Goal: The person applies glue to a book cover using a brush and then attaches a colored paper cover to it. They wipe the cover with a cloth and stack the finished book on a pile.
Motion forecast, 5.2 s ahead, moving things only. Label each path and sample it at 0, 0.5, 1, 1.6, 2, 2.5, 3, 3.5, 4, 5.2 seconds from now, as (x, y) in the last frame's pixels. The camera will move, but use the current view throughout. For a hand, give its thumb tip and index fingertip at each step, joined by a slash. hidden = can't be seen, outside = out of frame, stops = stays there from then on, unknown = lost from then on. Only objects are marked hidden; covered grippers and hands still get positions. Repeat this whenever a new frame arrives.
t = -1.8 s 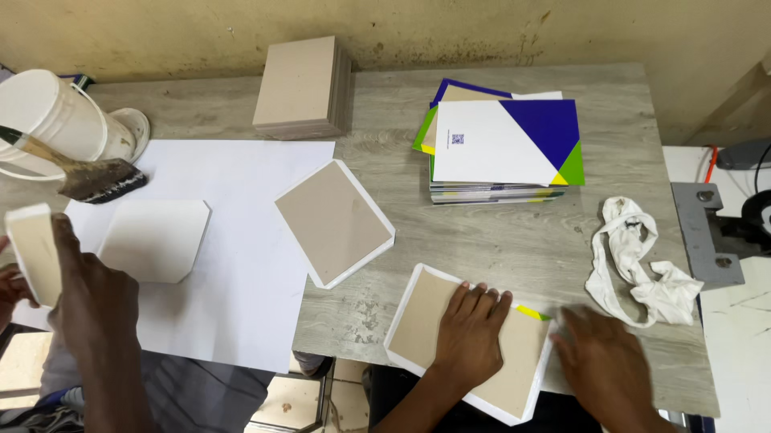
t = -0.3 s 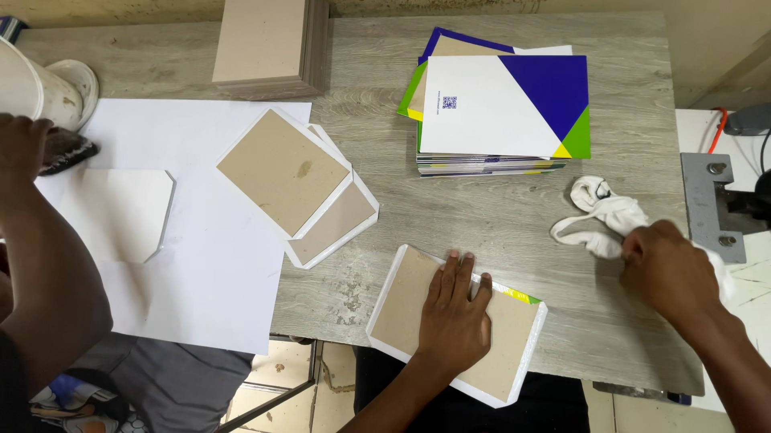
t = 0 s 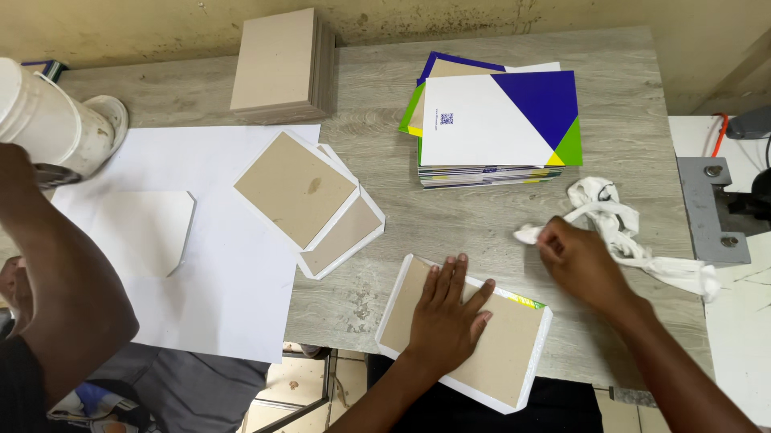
cardboard book cover with printed paper edges: (464, 333) (464, 333) (464, 333) (464, 333) (464, 333) (463, 328) (441, 321) (480, 340) (473, 301) (468, 329)
white cloth rag: (618, 235) (564, 242) (589, 255) (556, 237) (559, 237) (595, 253) (630, 263) (630, 263) (630, 263) (551, 236)
left hand: (489, 313)/(492, 281) (483, 304)/(467, 274) (486, 309)/(467, 266) (468, 303)/(446, 285) (470, 303)/(446, 286) (425, 344)/(424, 349) (424, 361)/(413, 333) (442, 315)/(442, 307) (415, 269)/(424, 250) (471, 309)/(482, 295)
right hand: (540, 248)/(541, 251) (460, 258)/(471, 263) (528, 303)/(513, 288) (439, 248)/(434, 262) (499, 279)/(503, 290) (607, 295)/(583, 288) (480, 310)/(471, 291) (505, 317)/(504, 296) (508, 283)/(514, 257) (495, 269)/(495, 279)

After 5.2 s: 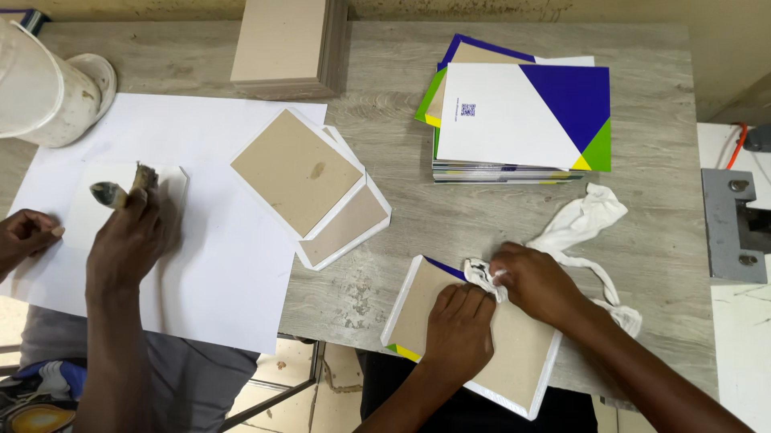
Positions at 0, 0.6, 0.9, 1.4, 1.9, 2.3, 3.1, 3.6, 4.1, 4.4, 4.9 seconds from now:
cardboard book cover with printed paper edges: (472, 337) (473, 337) (473, 337) (473, 337) (473, 337) (473, 337) (501, 348) (560, 410) (578, 427) (584, 420) (588, 428)
white cloth rag: (566, 247) (576, 252) (567, 248) (478, 214) (517, 232) (605, 253) (649, 260) stops
left hand: (478, 318)/(491, 305) (481, 315)/(478, 274) (481, 310)/(460, 267) (459, 299)/(453, 296) (445, 304)/(447, 292) (454, 324)/(448, 290) (477, 394)/(477, 368) (471, 370)/(473, 383) (483, 406)/(485, 382) (487, 372)/(477, 383) (497, 374)/(515, 375)
right hand: (502, 276)/(502, 286) (530, 298)/(515, 292) (534, 305)/(511, 295) (424, 258)/(428, 269) (460, 264)/(455, 274) (568, 312)/(564, 322) (468, 291)/(510, 306) (479, 369)/(477, 368) (491, 359)/(480, 356) (494, 373)/(491, 374) (506, 378)/(549, 392)

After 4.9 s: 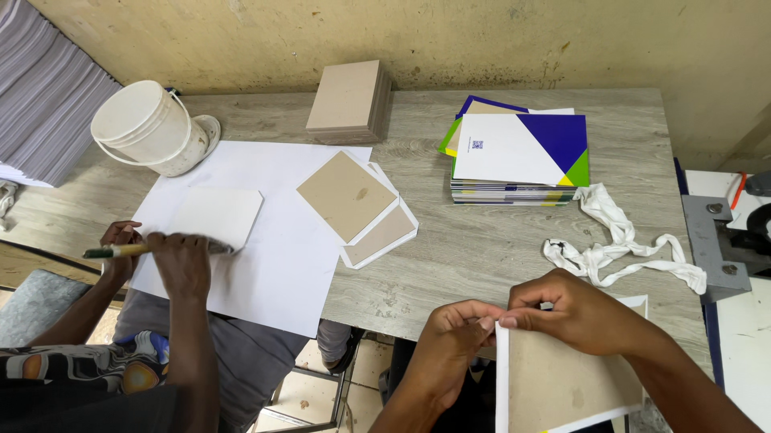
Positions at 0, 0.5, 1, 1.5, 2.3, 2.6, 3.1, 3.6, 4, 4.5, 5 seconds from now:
cardboard book cover with printed paper edges: (570, 373) (507, 333) (470, 358) (435, 372) (430, 367) (446, 354) (468, 339) (488, 332) (481, 338) (482, 337) (484, 343)
white cloth rag: (617, 245) (617, 245) (617, 245) (617, 245) (617, 245) (617, 245) (617, 245) (617, 245) (617, 245) (598, 233) (573, 226)
left hand: (494, 320)/(507, 320) (436, 333)/(456, 311) (454, 314)/(467, 294) (460, 320)/(465, 314) (449, 293)/(455, 315) (436, 269)/(434, 292) (425, 256)/(417, 281) (463, 284)/(461, 265) (483, 290)/(484, 264) (479, 297)/(484, 269) (474, 308)/(477, 286)
right hand: (499, 318)/(534, 334) (541, 251)/(534, 262) (464, 301)/(445, 301) (487, 312)/(487, 314) (469, 320)/(454, 297) (491, 302)/(481, 264) (532, 288)/(525, 302) (524, 268)/(518, 262) (508, 303)/(496, 271) (534, 260)/(522, 257) (506, 278)/(496, 281)

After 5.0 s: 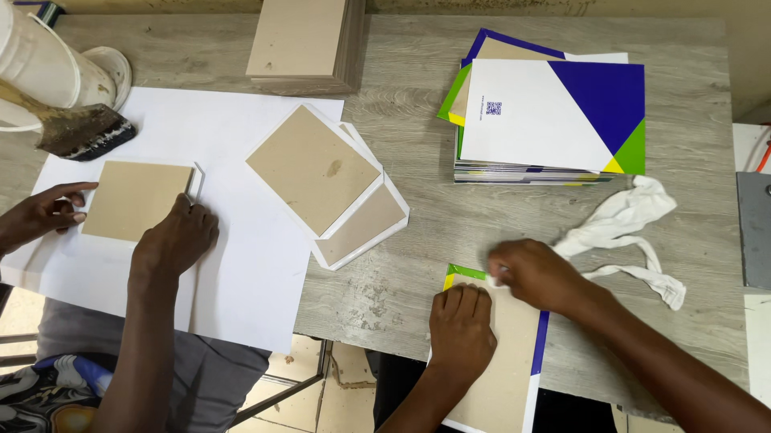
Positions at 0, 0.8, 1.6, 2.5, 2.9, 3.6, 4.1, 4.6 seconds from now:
cardboard book cover with printed paper edges: (489, 355) (489, 355) (490, 349) outside outside outside outside outside
white cloth rag: (617, 231) (591, 256) (684, 299) stops
left hand: (477, 319)/(482, 293) (476, 318)/(483, 303) (431, 396)/(431, 408) outside outside/(492, 425) (519, 425)/(520, 431) outside/(548, 385) (455, 432)/(478, 405)
right hand: (514, 277)/(503, 283) (474, 271)/(480, 283) (464, 393)/(459, 355) outside (506, 414)/(495, 412) (537, 427)/(529, 432) (571, 422)/outside (647, 365)/(599, 361)

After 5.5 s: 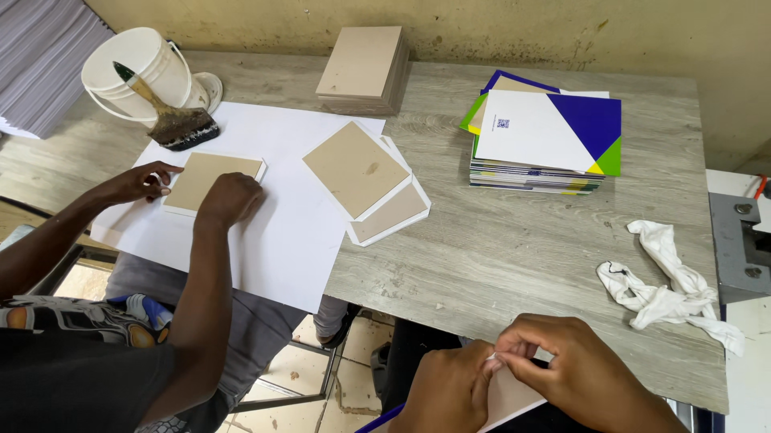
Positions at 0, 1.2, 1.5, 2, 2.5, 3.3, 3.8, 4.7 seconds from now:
cardboard book cover with printed paper edges: (476, 399) (487, 381) (496, 402) (492, 331) (491, 324) (488, 332) stops
white cloth rag: (666, 292) (666, 292) (666, 292) (666, 292) (666, 292) (573, 254) (571, 256) (670, 286)
left hand: (497, 361)/(493, 367) (430, 315)/(429, 346) (452, 342)/(461, 365) (467, 272)/(472, 253) (497, 279)/(498, 246) (480, 300)/(497, 282) (470, 304)/(489, 292) (426, 348)/(433, 353)
right hand: (501, 358)/(501, 365) (571, 324)/(535, 349) (550, 361)/(559, 394) (546, 271)/(538, 265) (500, 289)/(508, 259) (479, 262)/(475, 259) (489, 262)/(479, 265) (569, 295)/(565, 286)

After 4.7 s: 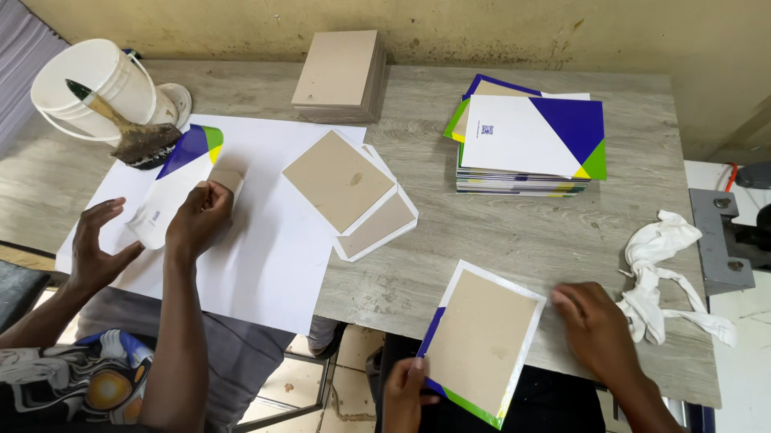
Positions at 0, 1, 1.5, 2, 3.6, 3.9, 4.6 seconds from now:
cardboard book cover with printed paper edges: (479, 343) (502, 307) (522, 313) (528, 128) stops
white cloth rag: (660, 279) (660, 279) (660, 279) (660, 279) (660, 279) (654, 269) (547, 227)
gray-beige board on white-edged cover paper: (375, 221) (375, 221) (391, 195) (406, 237) (477, 321) stops
stained tan board on white-edged cover paper: (339, 182) (339, 182) (346, 172) (361, 199) (388, 209) stops
left hand: (420, 361)/(427, 364) (256, 272)/(265, 266) (113, 265)/(138, 204) (104, 262)/(123, 207) (363, 219)/(359, 217) (488, 310)/(503, 279) (486, 308)/(491, 285)
right hand: (558, 299)/(554, 290) (573, 301)/(560, 321) (384, 227)/(374, 219) (606, 188)/(595, 195) (538, 321)/(541, 292) (586, 309)/(584, 302) (498, 282)/(489, 287)

